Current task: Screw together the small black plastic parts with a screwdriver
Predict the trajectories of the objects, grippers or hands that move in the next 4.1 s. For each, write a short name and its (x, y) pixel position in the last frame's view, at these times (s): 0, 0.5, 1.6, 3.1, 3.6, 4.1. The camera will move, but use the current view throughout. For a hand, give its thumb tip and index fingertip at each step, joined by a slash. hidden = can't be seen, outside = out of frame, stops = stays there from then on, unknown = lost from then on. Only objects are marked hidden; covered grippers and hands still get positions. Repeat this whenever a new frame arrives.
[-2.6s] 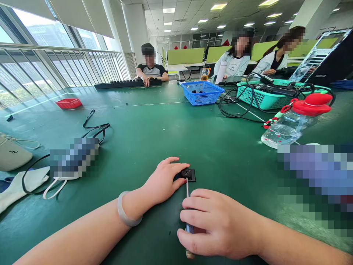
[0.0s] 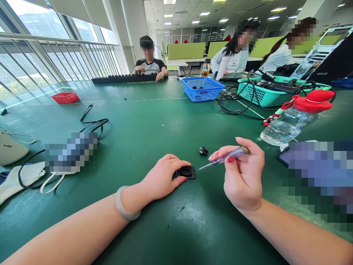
clear-handled screwdriver: (223, 158) (210, 166) (202, 169) (228, 142) (218, 149) (213, 150)
square black plastic housing: (186, 172) (185, 173) (184, 173) (184, 172) (183, 173) (177, 167)
small black plastic insert with metal contacts: (204, 152) (204, 152) (204, 152) (204, 153) (192, 160) (192, 160)
left hand: (185, 178)/(192, 166) (186, 179)/(192, 168) (187, 181)/(190, 167) (172, 164)/(177, 158) (187, 179)/(189, 171) (180, 170)/(185, 158)
right hand: (226, 157)/(233, 142) (214, 166)/(215, 154) (201, 171)/(201, 161) (231, 137)/(238, 130) (219, 145)/(223, 136) (214, 147)/(218, 138)

